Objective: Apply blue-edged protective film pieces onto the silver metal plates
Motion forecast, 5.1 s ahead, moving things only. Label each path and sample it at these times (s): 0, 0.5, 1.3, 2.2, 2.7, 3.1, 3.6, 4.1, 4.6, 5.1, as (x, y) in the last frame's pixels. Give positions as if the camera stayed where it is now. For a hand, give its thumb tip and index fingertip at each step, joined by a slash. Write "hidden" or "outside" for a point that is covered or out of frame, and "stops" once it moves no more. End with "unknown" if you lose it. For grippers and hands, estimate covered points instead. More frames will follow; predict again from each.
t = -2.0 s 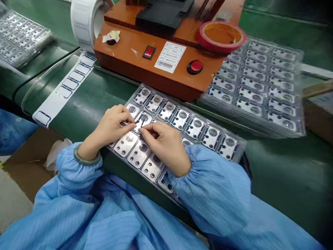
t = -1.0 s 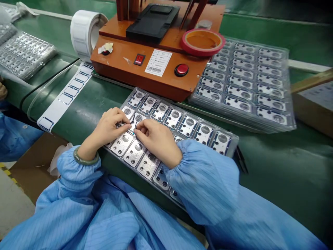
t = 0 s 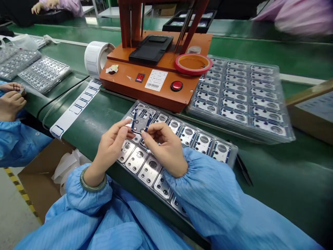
silver metal plate with blue-edged film: (141, 121) (139, 124) (135, 129) (130, 134) (127, 138) (125, 139) (127, 142) (125, 143) (128, 146) (132, 151)
left hand: (125, 128)/(130, 120) (127, 128)/(133, 128) (129, 131)/(130, 131) (123, 131)/(127, 130) (120, 132)/(125, 130) (117, 131)/(123, 133) (122, 130)/(126, 133) (119, 131)/(124, 136) (122, 133)/(127, 139) (129, 137)/(133, 145)
right hand: (143, 134)/(146, 133) (142, 136)/(144, 135) (139, 140)/(141, 140) (137, 145)/(138, 144) (134, 147)/(135, 148) (134, 150)/(134, 149) (138, 147)/(136, 148) (146, 138)/(139, 140) (134, 145)/(139, 152) (138, 138)/(142, 148)

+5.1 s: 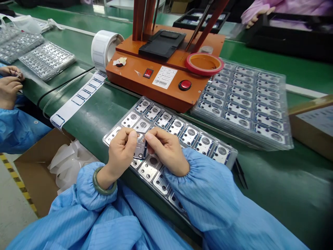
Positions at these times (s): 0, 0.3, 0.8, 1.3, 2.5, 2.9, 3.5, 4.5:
silver metal plate with blue-edged film: (136, 146) (137, 146) (136, 144) (134, 145) (125, 133) (124, 132) (124, 131) (142, 126)
left hand: (135, 132)/(137, 140) (133, 132)/(137, 139) (132, 133)/(134, 133) (129, 137)/(130, 135) (120, 129)/(117, 123) (122, 131)/(118, 121) (118, 127)/(115, 117) (142, 123)/(143, 117)
right hand: (144, 133)/(147, 144) (143, 135)/(146, 146) (139, 144)/(148, 150) (136, 144)/(144, 147) (135, 147)/(137, 142) (137, 147)/(138, 143) (137, 146)/(137, 141) (153, 122)/(149, 129)

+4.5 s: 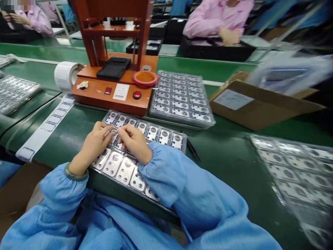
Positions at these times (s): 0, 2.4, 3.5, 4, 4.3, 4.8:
small cardboard box of plastic bags: (260, 101) hidden hidden (28, 221) (45, 220) (54, 215)
left hand: (113, 133)/(114, 127) (79, 152)/(83, 151) (66, 157)/(65, 145) unknown

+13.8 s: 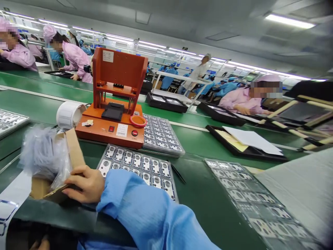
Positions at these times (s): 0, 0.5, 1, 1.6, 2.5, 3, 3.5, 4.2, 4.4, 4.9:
small cardboard box of plastic bags: (56, 168) (63, 161) (61, 160) (44, 161) hidden hidden hidden hidden hidden hidden
white backing strip of film pieces: (13, 198) (13, 198) (13, 198) (13, 198) (13, 198) (28, 177) (37, 166) (36, 169) (38, 168) (42, 167)
blue-edged protective film piece: hidden hidden hidden hidden (3, 210) (3, 210) (3, 210) outside (2, 208) (32, 198)
right hand: (58, 195)/(64, 182) (72, 184)/(73, 178) (75, 181)/(73, 176) (28, 209)/(28, 199) (83, 228)/(76, 231) (85, 221)/(77, 226) (86, 217)/(81, 223) (86, 222)/(82, 229) stops

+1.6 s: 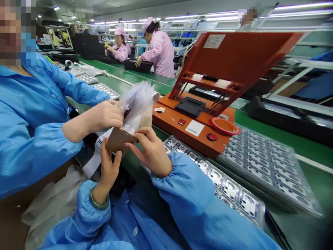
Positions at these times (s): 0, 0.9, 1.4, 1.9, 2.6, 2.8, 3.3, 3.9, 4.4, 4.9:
small cardboard box of plastic bags: (130, 125) (70, 73) hidden hidden hidden hidden hidden hidden hidden hidden
white backing strip of film pieces: (100, 144) (100, 144) (120, 130) (122, 127) (121, 129) (121, 129) (125, 129) stops
blue-edged protective film piece: hidden (103, 142) (103, 142) (103, 142) (103, 140) (103, 140) (118, 143) (139, 152) (156, 157) (181, 161)
left hand: (117, 151)/(105, 138) (114, 175)/(116, 173) (99, 154)/(95, 151) (101, 143)/(101, 144) (95, 146)/(92, 142) (96, 147)/(92, 145) (120, 157)/(120, 158) (137, 157)/(133, 154) (150, 161)/(147, 158) (176, 164)/(166, 152)
right hand: (128, 142)/(128, 138) (139, 182)/(134, 180) (142, 178)/(137, 177) (144, 177)/(140, 177) (142, 181)/(138, 182) (142, 181)/(138, 182) (142, 181)/(138, 184) (159, 163)/(154, 159) (163, 164)/(163, 166) (196, 171)/(194, 174)

